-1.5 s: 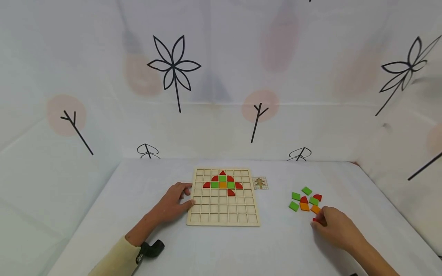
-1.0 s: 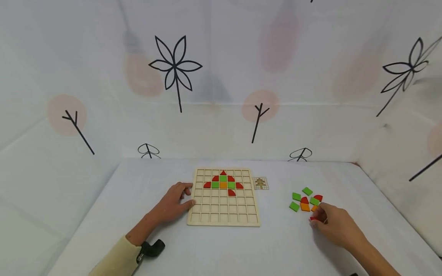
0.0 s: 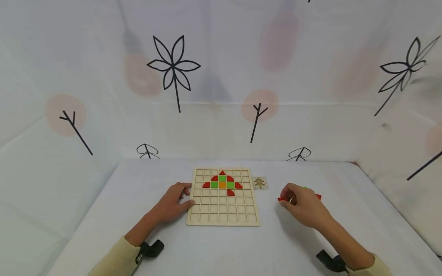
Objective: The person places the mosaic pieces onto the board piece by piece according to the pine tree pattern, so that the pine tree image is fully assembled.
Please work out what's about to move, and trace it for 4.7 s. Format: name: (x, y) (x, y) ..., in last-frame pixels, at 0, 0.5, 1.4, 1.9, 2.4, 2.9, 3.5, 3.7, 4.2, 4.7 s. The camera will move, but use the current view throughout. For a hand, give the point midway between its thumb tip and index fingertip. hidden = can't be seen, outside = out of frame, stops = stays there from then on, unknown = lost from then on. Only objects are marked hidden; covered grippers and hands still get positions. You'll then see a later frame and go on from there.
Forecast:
red quarter-circle mosaic tile: (280, 199) (267, 191) (252, 186) (241, 185) (231, 187) (223, 188) (215, 191) stops
right hand: (287, 203) (274, 194) (259, 188) (247, 187) (238, 186) (228, 188) (220, 189) stops

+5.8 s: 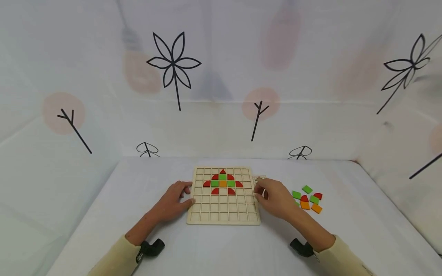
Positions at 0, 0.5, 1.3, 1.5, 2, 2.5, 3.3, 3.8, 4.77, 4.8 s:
green square mosaic tile: hidden hidden (295, 204) (294, 204) (294, 207) (293, 208) (293, 211) (279, 208) (248, 194) (246, 194)
right hand: (262, 196) (286, 201) (300, 207) (300, 208) (299, 209) (299, 211) (297, 214) (285, 211) (252, 197) (251, 197)

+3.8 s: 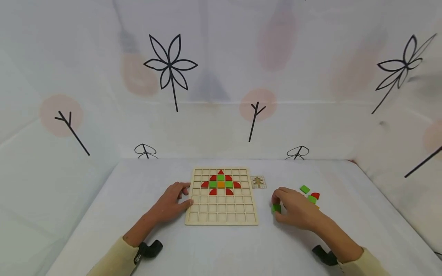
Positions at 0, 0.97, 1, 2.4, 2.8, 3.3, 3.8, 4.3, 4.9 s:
green square mosaic tile: (276, 208) (245, 195) (244, 194) (222, 190) stops
right hand: (282, 211) (250, 197) (249, 197) (225, 193) (224, 192) (225, 193) (232, 192) (231, 195) (253, 194)

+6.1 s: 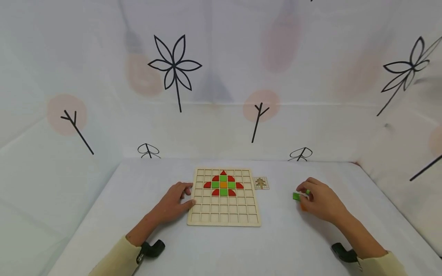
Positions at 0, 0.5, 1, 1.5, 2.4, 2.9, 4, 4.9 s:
red quarter-circle mosaic tile: (304, 200) (304, 200) (305, 199) (305, 198) (305, 199) (305, 200) (302, 201) (287, 199)
right hand: (306, 196) (316, 201) (314, 203) (312, 202) (303, 202) (312, 204) (308, 204) (295, 201)

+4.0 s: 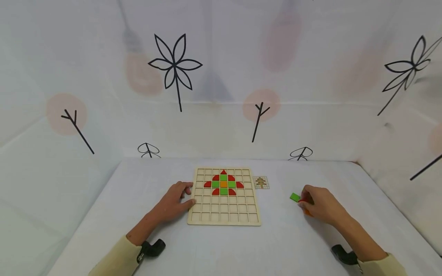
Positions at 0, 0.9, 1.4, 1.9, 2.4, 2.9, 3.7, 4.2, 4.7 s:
red quarter-circle mosaic tile: (303, 201) (288, 198) (273, 199) (261, 199) (251, 199) (242, 199) stops
right hand: (308, 204) (295, 201) (281, 201) (269, 200) (259, 199) (251, 199) stops

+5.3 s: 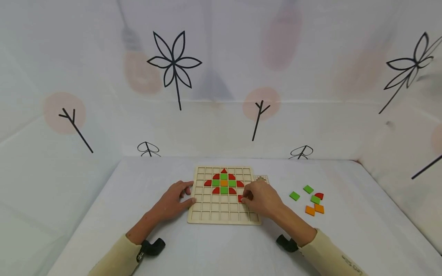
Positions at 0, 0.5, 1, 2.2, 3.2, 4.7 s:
red quarter-circle mosaic tile: (319, 195) (319, 195) (319, 195) (319, 195) (320, 195) (273, 190)
right hand: (249, 201) (259, 196) (284, 193) (323, 188) (330, 198) (281, 190)

